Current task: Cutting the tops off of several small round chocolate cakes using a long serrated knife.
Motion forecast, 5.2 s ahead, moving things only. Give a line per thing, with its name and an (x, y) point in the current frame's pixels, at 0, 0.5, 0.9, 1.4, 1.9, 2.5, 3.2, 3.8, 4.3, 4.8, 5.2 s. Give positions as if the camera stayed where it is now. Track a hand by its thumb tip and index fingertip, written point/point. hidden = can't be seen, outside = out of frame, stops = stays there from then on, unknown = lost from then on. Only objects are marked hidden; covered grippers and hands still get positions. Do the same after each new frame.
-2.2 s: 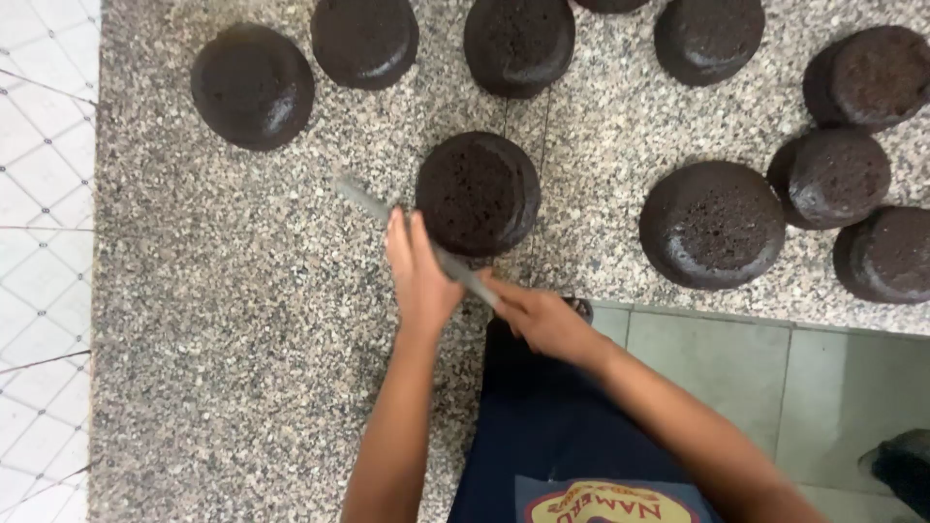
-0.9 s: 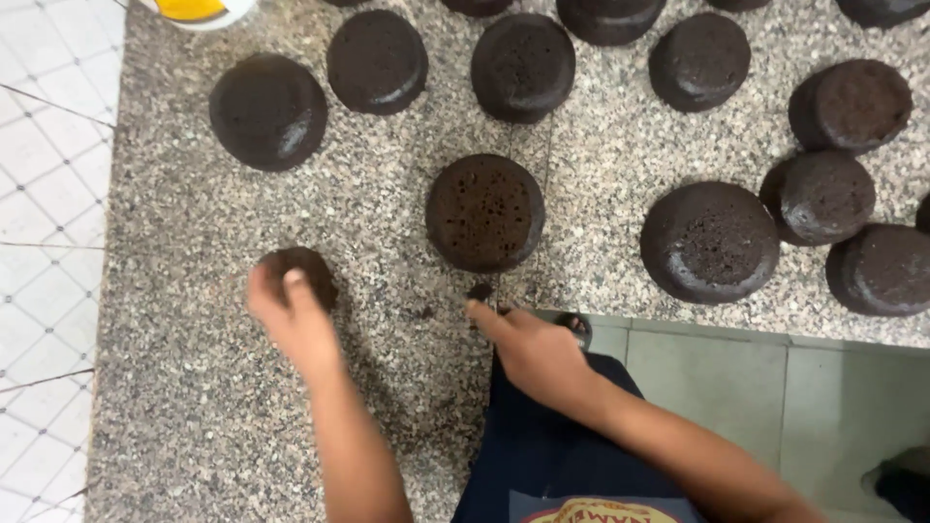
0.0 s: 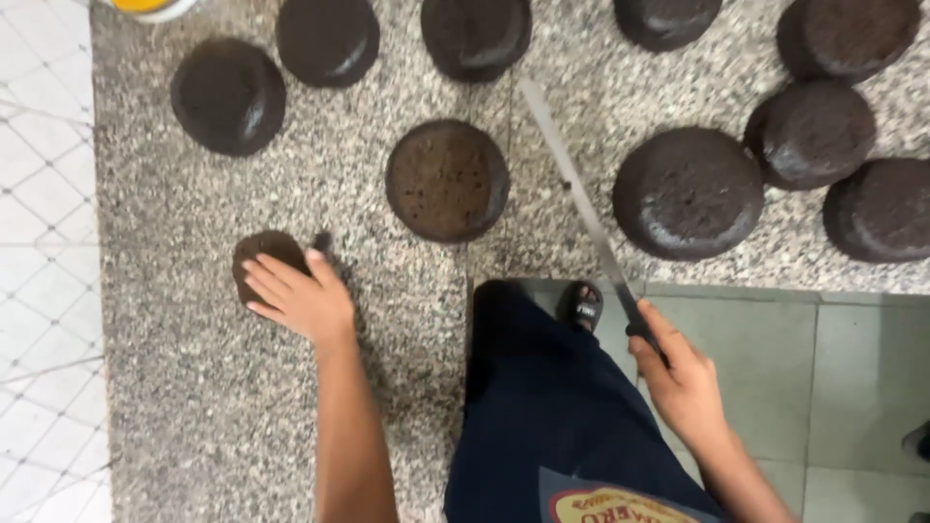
black-handled serrated knife: (596, 232) (462, 305) (408, 234) (542, 218) (558, 213) (532, 191) (522, 175) (493, 179) (517, 246) (529, 267) (505, 207)
round chocolate cake (base): (446, 182) (446, 182) (446, 182) (446, 182) (471, 193) (470, 188) (467, 187) (433, 198) (428, 211) (430, 203) (424, 203)
thin ragged cake slice: (270, 267) (258, 285) (249, 261) stops
left hand: (313, 252)/(256, 257) (263, 279)/(220, 271) (329, 220)/(336, 199) (381, 197)/(368, 169) (409, 223)/(401, 200) (497, 153)/(470, 110) (495, 150)/(469, 110) (434, 207)/(378, 162) (445, 276)/(434, 209) (451, 267)/(439, 200) (446, 287)/(423, 208)
right hand: (632, 348)/(640, 305) (492, 346)/(483, 303) (484, 337)/(471, 292) (574, 308)/(570, 275) (589, 305)/(583, 273) (565, 278)/(556, 251) (559, 265)/(551, 235) (539, 251)/(526, 219) (566, 317)/(556, 280) (568, 335)/(565, 295) (552, 270)/(532, 251)

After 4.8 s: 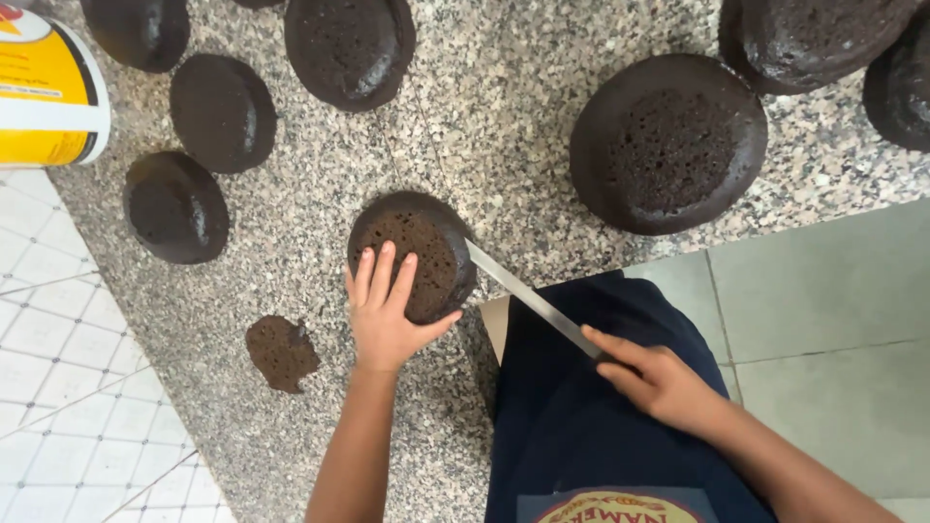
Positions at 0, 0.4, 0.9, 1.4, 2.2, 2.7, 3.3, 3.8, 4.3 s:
black-handled serrated knife: (530, 298) (482, 243) (515, 279) (522, 294) (469, 252) (523, 263) (516, 262) (518, 285) (519, 307)
round chocolate cake (base): (411, 257) (409, 259) (404, 255) (401, 259) (387, 259) (425, 269) (415, 270) (406, 279) (388, 314)
left hand: (457, 313)/(414, 257) (459, 333)/(406, 266) (452, 309)/(408, 255) (459, 297)/(398, 251) (444, 293)/(391, 239) (504, 341)/(437, 273) (466, 306)/(420, 250) (461, 300)/(412, 249) (451, 298)/(396, 253)
right hand: (595, 364)/(579, 320) (553, 300)/(531, 276) (576, 337)/(590, 360) (583, 353)/(600, 376) (510, 300)/(526, 322) (585, 323)/(601, 345) (576, 322)/(593, 344) (570, 343)/(587, 365) (574, 364)/(589, 381)

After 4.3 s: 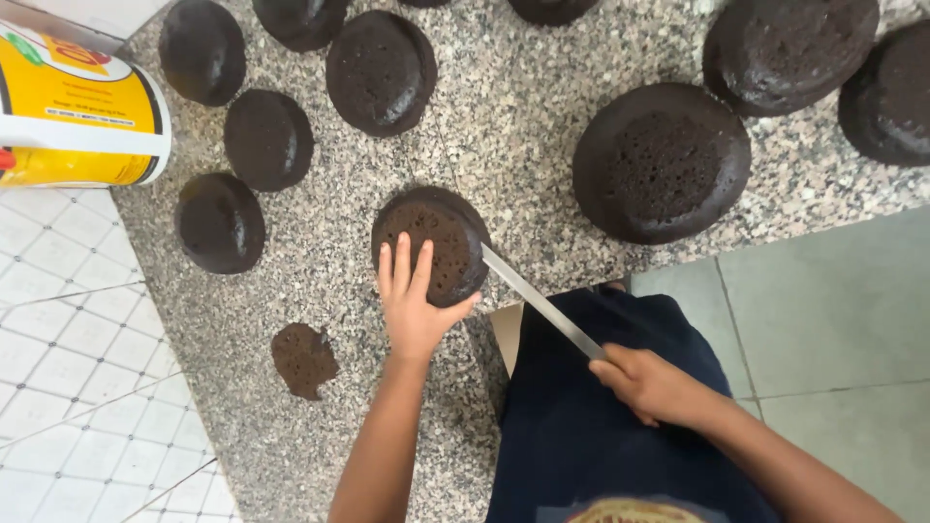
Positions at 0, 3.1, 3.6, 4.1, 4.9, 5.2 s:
black-handled serrated knife: (541, 302) hidden outside hidden hidden hidden
wooden-handled long knife: hidden outside outside outside outside (812, 307)
right hand: (592, 358)/(607, 377) outside outside outside outside outside/(880, 394)

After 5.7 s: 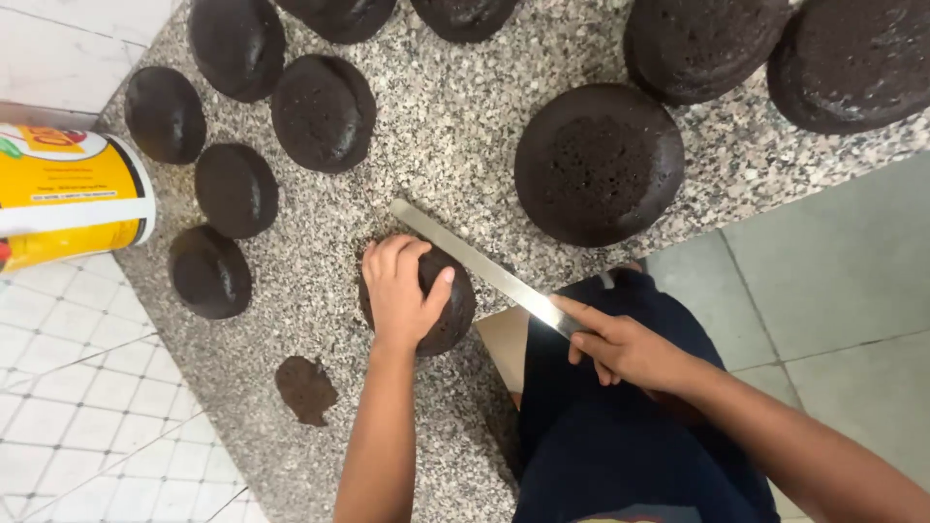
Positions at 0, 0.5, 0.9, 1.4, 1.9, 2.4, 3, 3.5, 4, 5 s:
wooden-handled long knife: (523, 293) (520, 296) (516, 297) (480, 288) (475, 300) (474, 306) (468, 289) (495, 323) (500, 347) (446, 308)
round chocolate cake (base): (418, 298) (412, 288) (415, 298) (410, 298) (397, 300) (395, 303) (388, 305) (383, 308) (379, 310) (367, 299)
left hand: (451, 272)/(424, 246) (451, 274)/(423, 249) (440, 278)/(407, 254) (463, 345)/(413, 295) (465, 333)/(410, 292) (466, 331)/(408, 292) (489, 361)/(417, 310) (452, 344)/(400, 301) (451, 338)/(395, 298) (435, 328)/(380, 289)
right hand: (578, 339)/(556, 298) (585, 337)/(555, 298) (579, 334)/(548, 292) (532, 322)/(505, 284) (514, 332)/(494, 291) (509, 338)/(489, 295) (516, 325)/(497, 285) (534, 368)/(514, 320) (542, 388)/(519, 338) (472, 338)/(456, 294)

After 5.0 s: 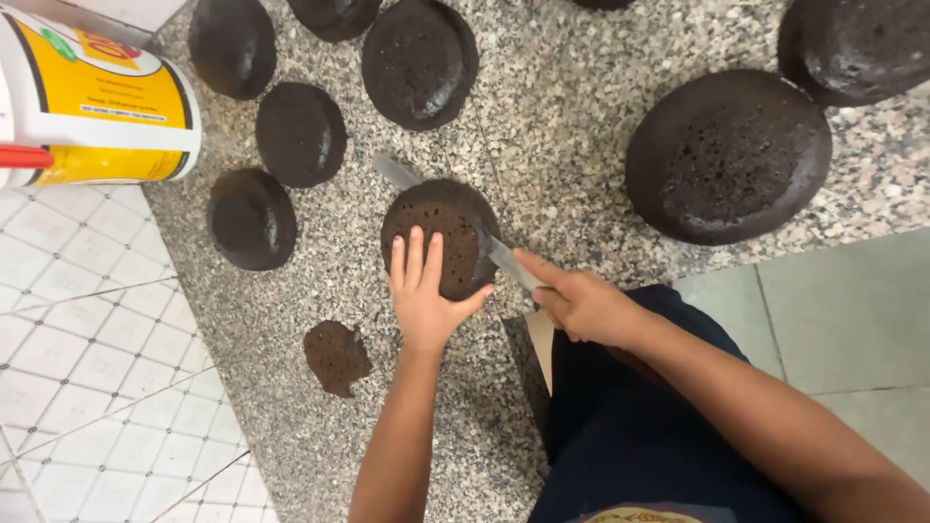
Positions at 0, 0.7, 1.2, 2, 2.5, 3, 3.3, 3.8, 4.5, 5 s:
wooden-handled long knife: (511, 264) (541, 257) (523, 281) (538, 275) (517, 290) (554, 265) (569, 287) (513, 311) (530, 375) (542, 348)
round chocolate cake (base): (440, 241) (452, 245) (453, 244) (436, 242) (447, 247) (454, 232) (457, 230) (451, 240) stops
round chocolate cake top layer: hidden hidden hidden hidden hidden hidden hidden (453, 231) (420, 317) (411, 469)
left hand: (488, 285)/(438, 236) (500, 297)/(446, 244) (503, 291)/(450, 240) (483, 292)/(404, 241) (495, 292)/(419, 243) (525, 308)/(434, 276) (487, 267)/(394, 237) (444, 278)/(376, 262) (393, 344)/(381, 307) (347, 474)/(329, 487)
right hand: (539, 299)/(522, 251) (586, 305)/(564, 258) (546, 309)/(529, 263) (576, 321)/(555, 270) (543, 320)/(525, 273) (592, 307)/(573, 256) (608, 335)/(592, 283) (552, 347)/(532, 303) (587, 397)/(551, 357) (626, 387)/(589, 343)

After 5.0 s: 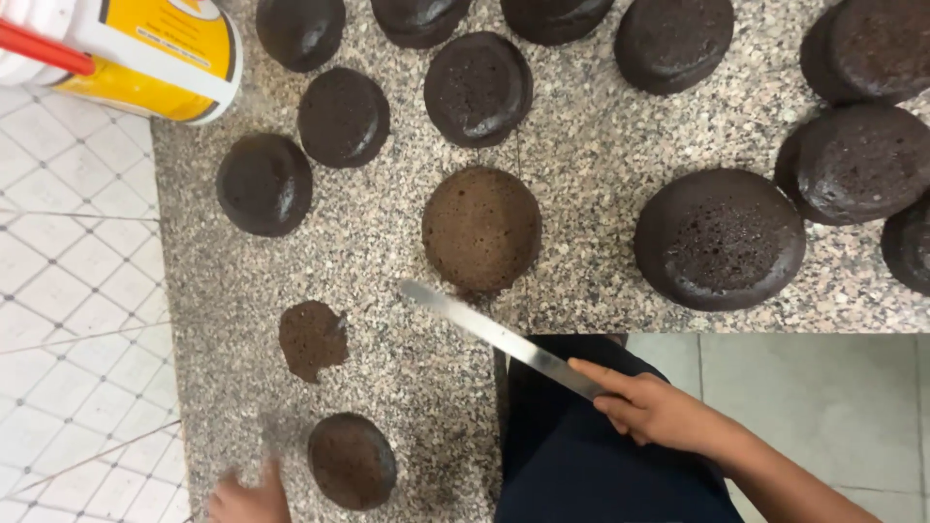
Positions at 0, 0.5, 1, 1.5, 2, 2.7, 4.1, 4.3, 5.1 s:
wooden-handled long knife: (530, 353) (626, 283) (567, 287) (593, 285) (523, 288) (461, 310) (470, 371) (511, 349) (409, 352)
round chocolate cake (base): (481, 230) (505, 210) (491, 294) (412, 291) (339, 373) outside (362, 506) (373, 469) (461, 303)
left hand: (280, 443)/(254, 453) (524, 170)/(501, 147) (482, 285)/(444, 249) (412, 328)/(373, 285) (323, 414)/(313, 385) outside outside/(340, 501) (364, 490)/(339, 453) (325, 336)/(359, 286)
right hand: (601, 404)/(574, 359) (653, 355)/(653, 309) (607, 349)/(598, 303) (628, 364)/(629, 314) (572, 377)/(560, 321) (515, 338)/(490, 300) (494, 394)/(479, 352) (523, 384)/(519, 329) (505, 375)/(444, 370)

